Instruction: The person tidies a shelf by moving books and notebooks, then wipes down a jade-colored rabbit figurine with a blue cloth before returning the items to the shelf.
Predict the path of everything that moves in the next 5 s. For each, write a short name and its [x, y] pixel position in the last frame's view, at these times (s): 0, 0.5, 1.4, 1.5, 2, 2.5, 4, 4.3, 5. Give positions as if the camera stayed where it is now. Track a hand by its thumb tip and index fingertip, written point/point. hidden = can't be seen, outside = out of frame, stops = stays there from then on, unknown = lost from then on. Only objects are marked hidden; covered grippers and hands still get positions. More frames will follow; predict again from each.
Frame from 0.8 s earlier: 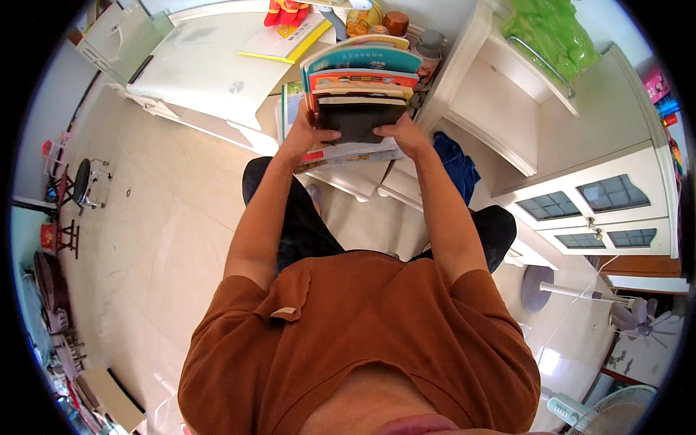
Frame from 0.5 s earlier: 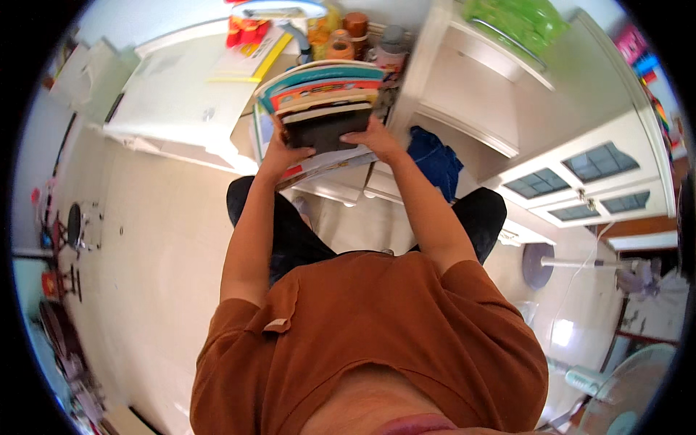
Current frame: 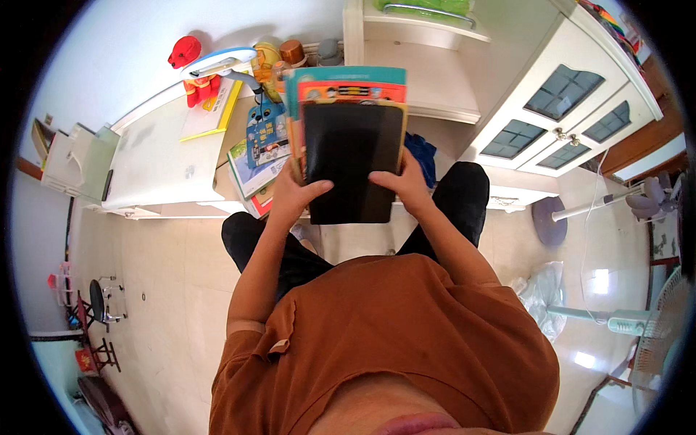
stack of books with black notebook on top: [348, 147] [426, 91] [424, 99] [424, 98] [420, 91] [411, 63] stops
bunch of thin books with blue picture-book cover: [264, 141] [264, 141] [264, 141] [264, 141] [264, 141] [264, 141] [264, 147] [255, 156] [263, 164]
left hand: [328, 181]/[308, 156] [386, 82]/[386, 89] [386, 86]/[383, 82] [384, 82]/[384, 80] [381, 92]/[383, 96] [363, 124]/[357, 119] [271, 178]/[282, 176] [271, 181]/[281, 174] [280, 186]/[281, 178]
right hand: [371, 173]/[378, 146] [452, 88]/[443, 88] [434, 107]/[421, 105] [432, 107]/[420, 106] [421, 86]/[415, 88] [410, 52]/[406, 58] [285, 134]/[292, 110] [278, 161]/[279, 133] [278, 149]/[289, 124]

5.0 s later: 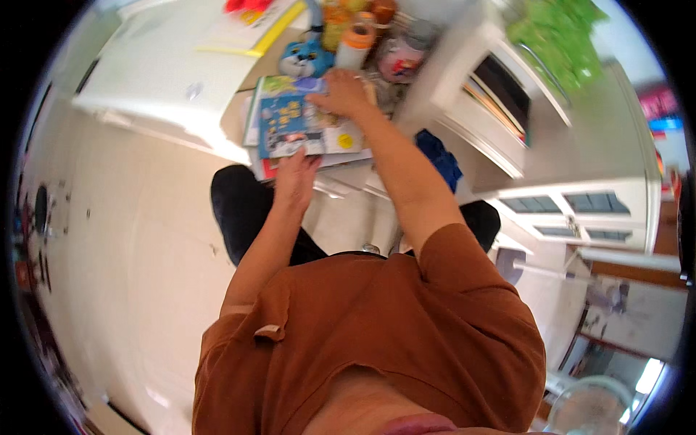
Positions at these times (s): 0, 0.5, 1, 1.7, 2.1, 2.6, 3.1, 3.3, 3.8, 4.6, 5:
stack of books with black notebook on top: [500, 96] [500, 96] [498, 90] [500, 87] [508, 97] [486, 122] [486, 99] [485, 94] [491, 99] stops
bunch of thin books with blue picture-book cover: [302, 120] [318, 131] [315, 125] [317, 124] [320, 126] [316, 125] [314, 129] [315, 127] [315, 129] [311, 150] [327, 163]
left hand: [300, 147]/[302, 138] [294, 146]/[286, 130] [292, 147]/[284, 131] [292, 149]/[284, 133] [294, 147]/[287, 131] [288, 148]/[279, 134] [288, 151]/[281, 137] [290, 149]/[282, 135] [298, 145]/[292, 134] [314, 168]/[312, 156] [313, 177]/[309, 161]
right hand: [308, 100]/[329, 78] [358, 119]/[370, 100] [506, 98]/[479, 95] [496, 73]/[486, 83] [516, 102]/[504, 95] [509, 136]/[503, 132] [499, 102]/[527, 102] [486, 105]/[504, 92] [418, 136]/[428, 114] [338, 140]/[358, 112] [356, 157]/[351, 145]

